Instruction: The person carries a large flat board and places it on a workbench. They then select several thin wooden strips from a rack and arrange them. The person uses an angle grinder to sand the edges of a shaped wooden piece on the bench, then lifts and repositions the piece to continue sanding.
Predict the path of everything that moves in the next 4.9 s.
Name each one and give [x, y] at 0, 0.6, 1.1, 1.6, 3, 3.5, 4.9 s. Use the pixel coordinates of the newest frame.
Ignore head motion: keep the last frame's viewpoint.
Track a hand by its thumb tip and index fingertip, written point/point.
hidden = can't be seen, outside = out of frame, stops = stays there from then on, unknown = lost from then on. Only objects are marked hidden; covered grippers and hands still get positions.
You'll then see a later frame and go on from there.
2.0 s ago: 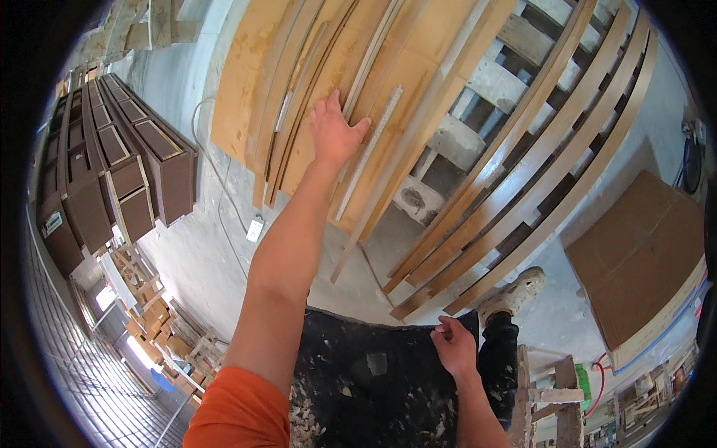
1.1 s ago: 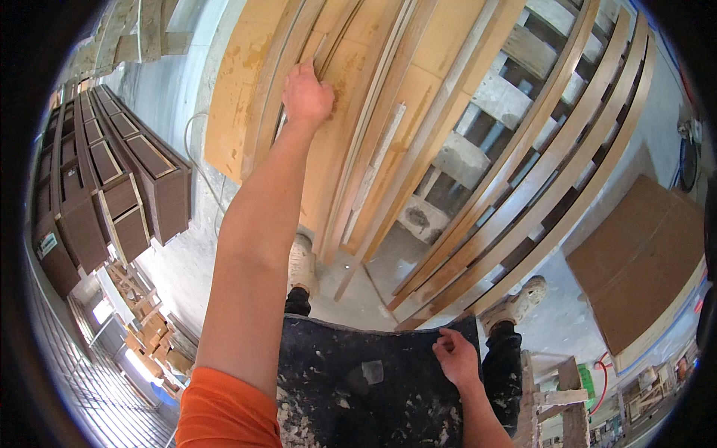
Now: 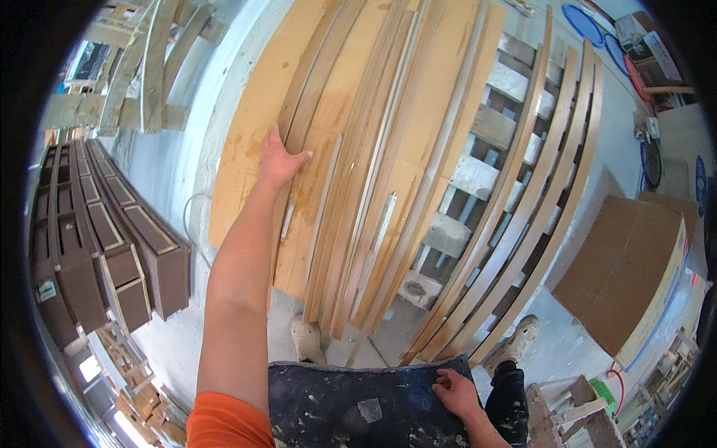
pair of wide wooden strips: [294, 132] [296, 123] [302, 131] [313, 143] [327, 103] [327, 103] hidden
left hand: [307, 151]/[273, 124] [302, 136]/[280, 107] [313, 139]/[290, 107] [324, 150]/[306, 115] outside outside/[283, 442] outside
right hand: [434, 388]/[440, 373] [437, 391]/[443, 376] [442, 395]/[448, 380] [438, 395]/[445, 380] [464, 413]/[465, 393] outside/[513, 446] outside

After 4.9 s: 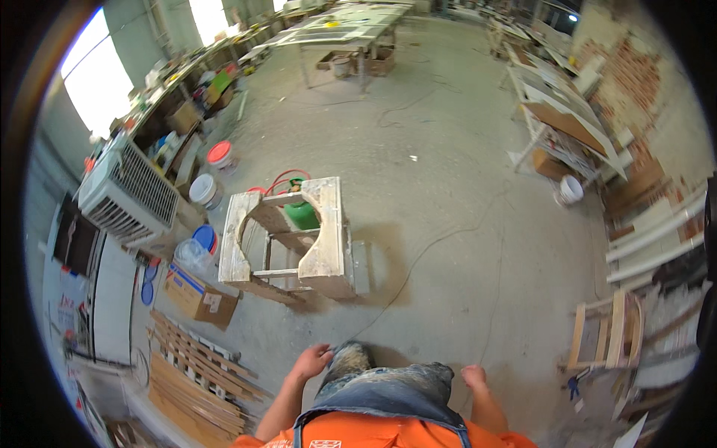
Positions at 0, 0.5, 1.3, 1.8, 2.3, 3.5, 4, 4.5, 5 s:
left hand: [331, 354]/[326, 346] [388, 232]/[386, 227] [345, 203]/[346, 208] [383, 119]/[380, 124] [404, 89]/[401, 92] [430, 57]/[429, 59] [429, 26]/[428, 28] [413, 12]/[412, 12] [404, 9]/[402, 9]
right hand: [461, 372]/[462, 376] [473, 323]/[471, 327] [461, 162]/[462, 164] [461, 147]/[462, 149] [468, 113]/[468, 116] [473, 51]/[473, 52] [463, 43]/[463, 44] [445, 30]/[446, 30] [408, 10]/[407, 11]

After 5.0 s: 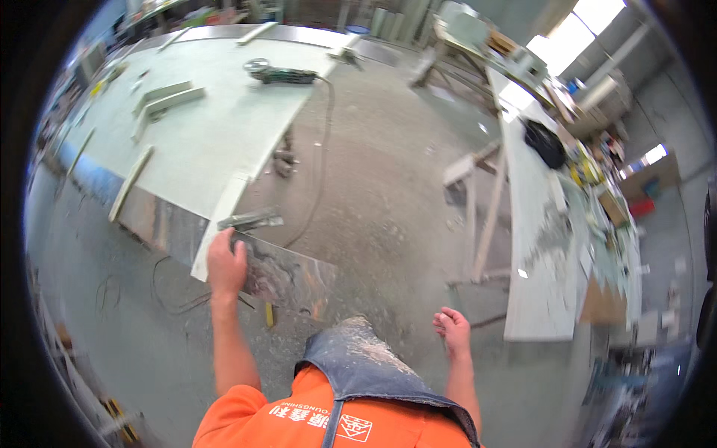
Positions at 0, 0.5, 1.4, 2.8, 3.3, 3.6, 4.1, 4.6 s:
teal angle grinder: [282, 75] [282, 75] [341, 98] hidden hidden hidden hidden hidden
smooth-rimmed silver disc: [257, 65] [257, 65] [313, 73] hidden hidden hidden hidden hidden
left hand: [235, 245]/[227, 230] [296, 403]/[286, 409] [408, 385]/[406, 389] unknown
right hand: [442, 312]/[442, 306] [326, 111]/[324, 104] [358, 124]/[352, 123] [209, 404]/[204, 405] [180, 324]/[187, 318] [162, 337]/[173, 343] [65, 248]/[70, 247] [39, 222]/[40, 221]

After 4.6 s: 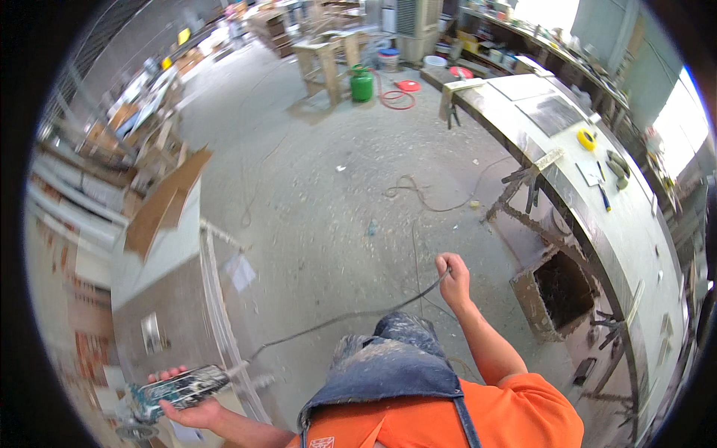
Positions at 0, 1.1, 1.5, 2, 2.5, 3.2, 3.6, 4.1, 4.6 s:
teal angle grinder: [179, 391] [292, 42] [367, 18] [438, 28] [471, 31] [517, 34] [528, 42] stops
smooth-rimmed silver disc: [137, 431] [280, 24] [359, 7] [448, 27] [481, 28] [522, 36] [539, 41] [543, 51] [542, 51]
metal grinder lock nut: hidden hidden hidden [447, 23] hidden hidden hidden [543, 53] [542, 50]
left hand: [164, 405]/[154, 378] [291, 37]/[296, 40] [366, 16]/[374, 20] [433, 27]/[434, 34] [469, 23]/[478, 22] [522, 33]/[528, 31] [538, 37]/[543, 37] stops
right hand: [438, 259]/[439, 259] [334, 55]/[336, 59] [402, 66]/[407, 70] [447, 22]/[449, 25] [481, 30]/[478, 31] [525, 34]/[525, 37] [538, 44]/[539, 48] [541, 52]/[539, 52] [541, 50]/[538, 49]

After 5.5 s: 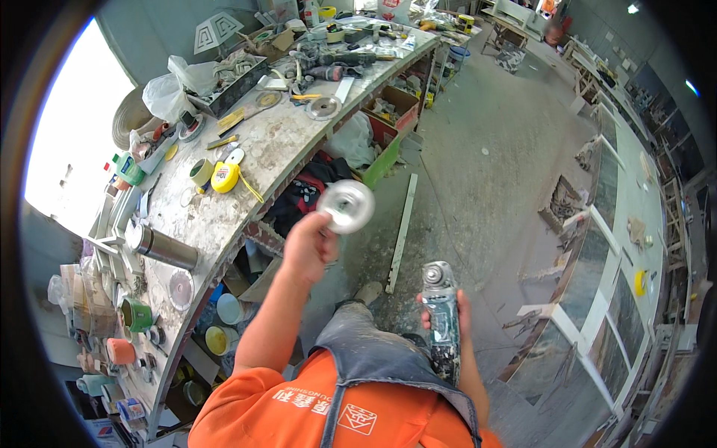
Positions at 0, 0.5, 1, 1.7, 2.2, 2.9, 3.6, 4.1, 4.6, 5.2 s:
teal angle grinder: [443, 319] [451, 294] [446, 317] [456, 418] outside outside outside outside outside outside
smooth-rimmed silver disc: [346, 206] [255, 148] [255, 148] hidden hidden hidden hidden hidden hidden hidden
segmented cutting disc: [324, 108] [324, 108] [320, 110] [500, 368] outside outside outside outside hidden hidden
left hand: [322, 216]/[322, 223] [318, 123]/[302, 124] [312, 112]/[300, 113] [496, 339]/[493, 333] [530, 444]/[528, 439] outside outside unknown
right hand: [463, 287]/[421, 293] [480, 272]/[436, 271] [478, 302]/[443, 291] [490, 414]/[478, 388] outside/[493, 444] outside outside outside outside unknown

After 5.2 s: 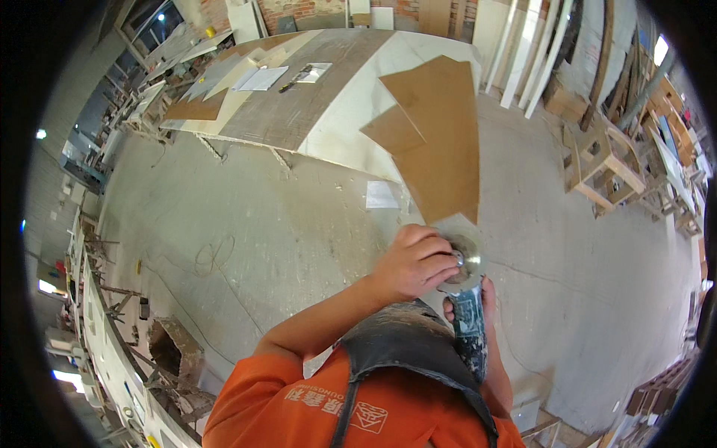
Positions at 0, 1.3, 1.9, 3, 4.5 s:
teal angle grinder: [469, 320] [430, 266] [476, 295] [466, 294] [502, 316]
segmented cutting disc: [456, 260] [426, 198] [480, 229] [469, 224] [541, 263]
metal grinder lock nut: [457, 260] [427, 183] [486, 209] [484, 211] [542, 263]
left hand: [450, 273]/[455, 262] [421, 195]/[425, 181] [472, 218]/[481, 210] [468, 209]/[487, 199] [492, 306]/[499, 278]
right hand: [491, 273]/[452, 279] [458, 221]/[425, 220] [506, 253]/[466, 248] [496, 251]/[465, 245] [541, 297]/[525, 282]

